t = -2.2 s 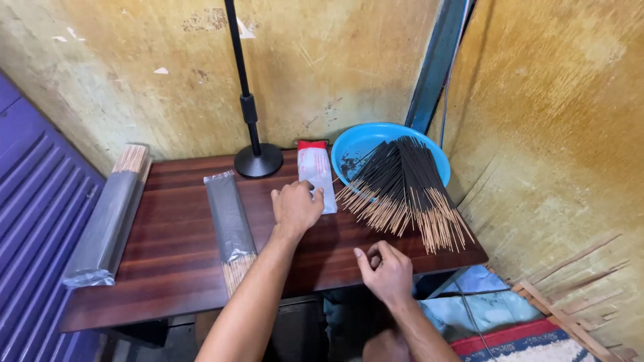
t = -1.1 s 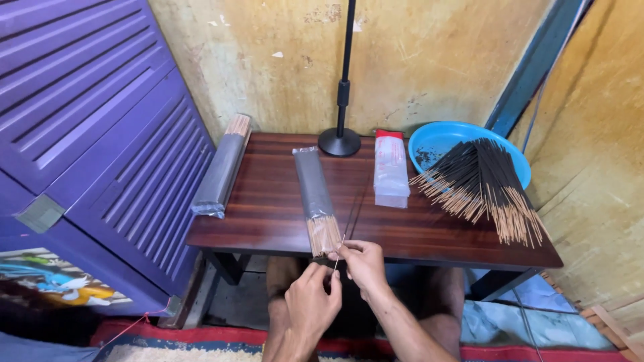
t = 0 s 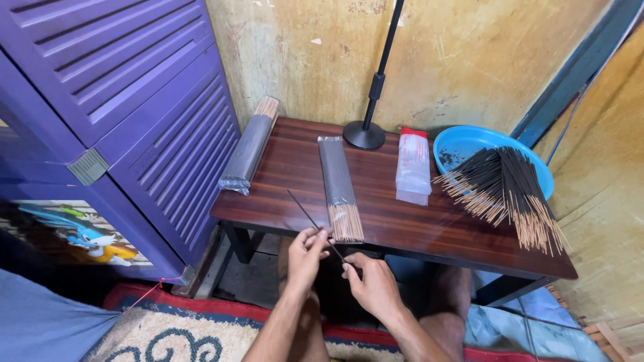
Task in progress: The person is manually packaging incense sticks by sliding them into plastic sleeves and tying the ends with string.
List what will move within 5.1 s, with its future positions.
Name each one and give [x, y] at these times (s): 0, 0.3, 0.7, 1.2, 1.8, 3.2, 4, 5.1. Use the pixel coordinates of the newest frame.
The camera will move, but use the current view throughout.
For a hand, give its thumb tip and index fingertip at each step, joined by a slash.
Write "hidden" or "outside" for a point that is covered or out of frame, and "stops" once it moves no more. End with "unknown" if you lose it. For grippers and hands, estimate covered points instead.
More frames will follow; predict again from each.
single black incense stick: [319, 229] [332, 259] [353, 269] [369, 291] [364, 287] [358, 282] [351, 256] hidden
left hand: [322, 236]/[323, 227] [308, 227]/[315, 224] [330, 234]/[328, 223] [346, 240]/[346, 236] [346, 241]/[345, 237] [338, 243]/[340, 258] [342, 210]/[341, 193] [341, 208]/[342, 192]
right hand: [350, 268]/[345, 265] [350, 283]/[345, 279] [357, 266]/[352, 261] [373, 293]/[368, 293] [366, 284]/[360, 286] [354, 262]/[348, 262] [347, 241]/[344, 246] [346, 240]/[342, 243]

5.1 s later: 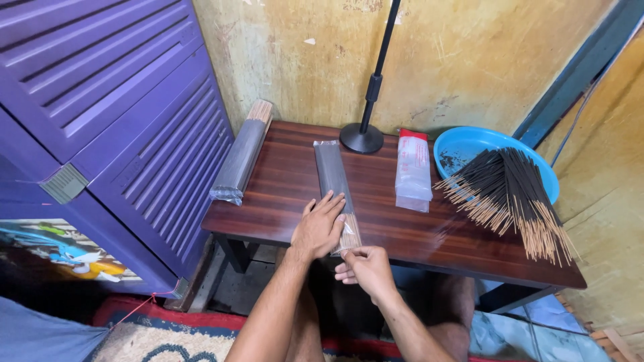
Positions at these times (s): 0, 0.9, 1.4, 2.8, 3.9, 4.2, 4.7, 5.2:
left hand: [341, 219]/[341, 201] [340, 219]/[341, 203] [342, 218]/[345, 204] [342, 219]/[345, 205] [340, 260]/[333, 255] [337, 263]/[329, 256] [344, 261]/[338, 248] [346, 257]/[344, 250]
right hand: [346, 253]/[342, 256] [352, 262]/[362, 231] [352, 258]/[367, 233] [347, 256]/[368, 230] [361, 263]/[367, 233] [361, 263]/[367, 234] [357, 258]/[361, 246] [356, 252]/[355, 248]

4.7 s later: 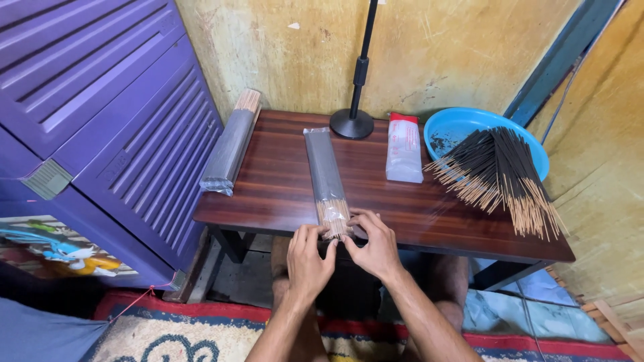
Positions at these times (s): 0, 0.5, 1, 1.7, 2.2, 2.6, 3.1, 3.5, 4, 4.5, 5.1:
left hand: [333, 243]/[326, 230] [336, 239]/[333, 232] [330, 237]/[331, 232] [331, 228]/[329, 234] [339, 236]/[334, 229] [340, 238]/[336, 232] [336, 239]/[333, 235] [336, 235]/[334, 237] [337, 235]/[331, 231] [325, 237]/[324, 232] [318, 247]/[313, 253]
right hand: [347, 239]/[350, 228] [345, 234]/[344, 230] [343, 238]/[344, 231] [345, 236]/[345, 231] [346, 232]/[346, 228] [347, 235]/[346, 232] [342, 241]/[343, 231] [343, 237]/[345, 233] [345, 237]/[346, 235] [349, 239]/[351, 235] [347, 245]/[353, 246]

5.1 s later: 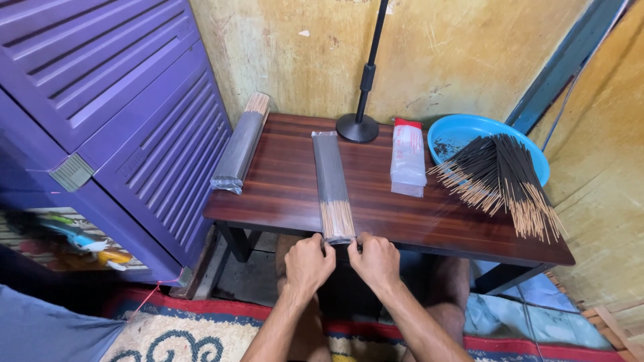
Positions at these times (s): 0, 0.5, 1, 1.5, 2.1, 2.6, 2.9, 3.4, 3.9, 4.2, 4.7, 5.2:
single black incense stick: hidden hidden hidden hidden hidden hidden hidden [397, 204] [334, 241] [320, 238] [327, 253] [353, 277]
left hand: [325, 247]/[320, 253] [329, 245]/[320, 242] [346, 244]/[338, 237] [423, 181]/[416, 187] [426, 168]/[417, 175] [427, 166]/[421, 166] [407, 179]/[402, 181] [352, 249]/[350, 253] [318, 224]/[319, 212] [314, 229]/[321, 228] [292, 219]/[298, 211] [328, 234]/[327, 231]
right hand: [354, 246]/[359, 248] [355, 247]/[359, 241] [384, 238]/[392, 237] [461, 230]/[464, 233] [458, 228]/[462, 230] [456, 230]/[461, 232] [452, 231]/[456, 235] [372, 224]/[365, 222] [345, 265]/[336, 267] [345, 273]/[343, 279] [348, 274]/[337, 272] [347, 261]/[343, 255]

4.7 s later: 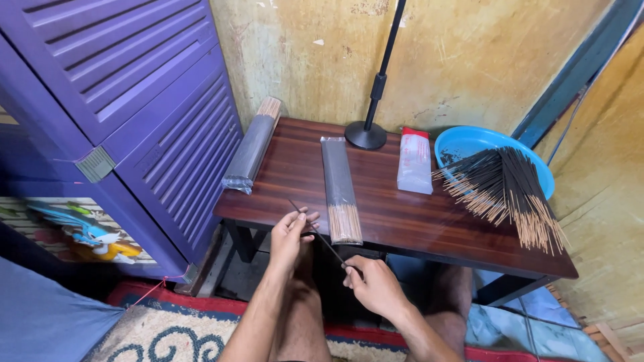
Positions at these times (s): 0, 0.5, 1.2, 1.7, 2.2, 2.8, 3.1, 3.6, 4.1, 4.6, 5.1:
single black incense stick: [334, 251] [359, 275] [376, 295] [370, 307] [370, 304] [366, 291] [363, 278] [356, 262] [355, 254] [353, 243] [351, 241]
left hand: [301, 217]/[307, 210] [336, 232]/[335, 230] [349, 239]/[347, 236] [352, 251]/[352, 254] [353, 244]/[358, 250] [349, 249]/[345, 266] [337, 212]/[335, 219] [345, 208]/[347, 188] [347, 208]/[347, 189] unknown
right hand: [354, 271]/[343, 269] [353, 259]/[349, 254] [373, 284]/[368, 285] [363, 258]/[358, 260] [362, 272]/[358, 271] [358, 261]/[354, 261] [357, 249]/[352, 252] [352, 248]/[347, 251] [356, 257]/[351, 262] [353, 242]/[349, 247] [353, 240]/[349, 244]

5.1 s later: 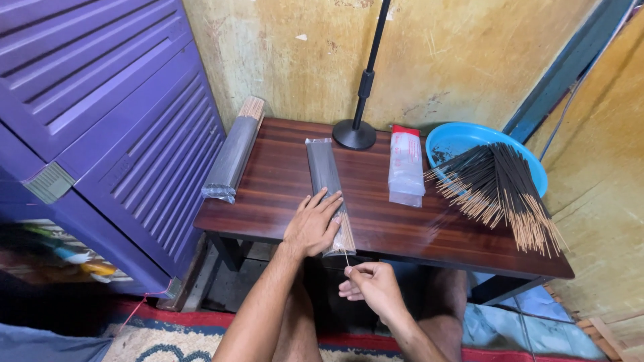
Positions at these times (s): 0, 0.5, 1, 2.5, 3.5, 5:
right hand: [347, 254]/[343, 257] [349, 263]/[347, 257] [349, 257]/[365, 232] stops

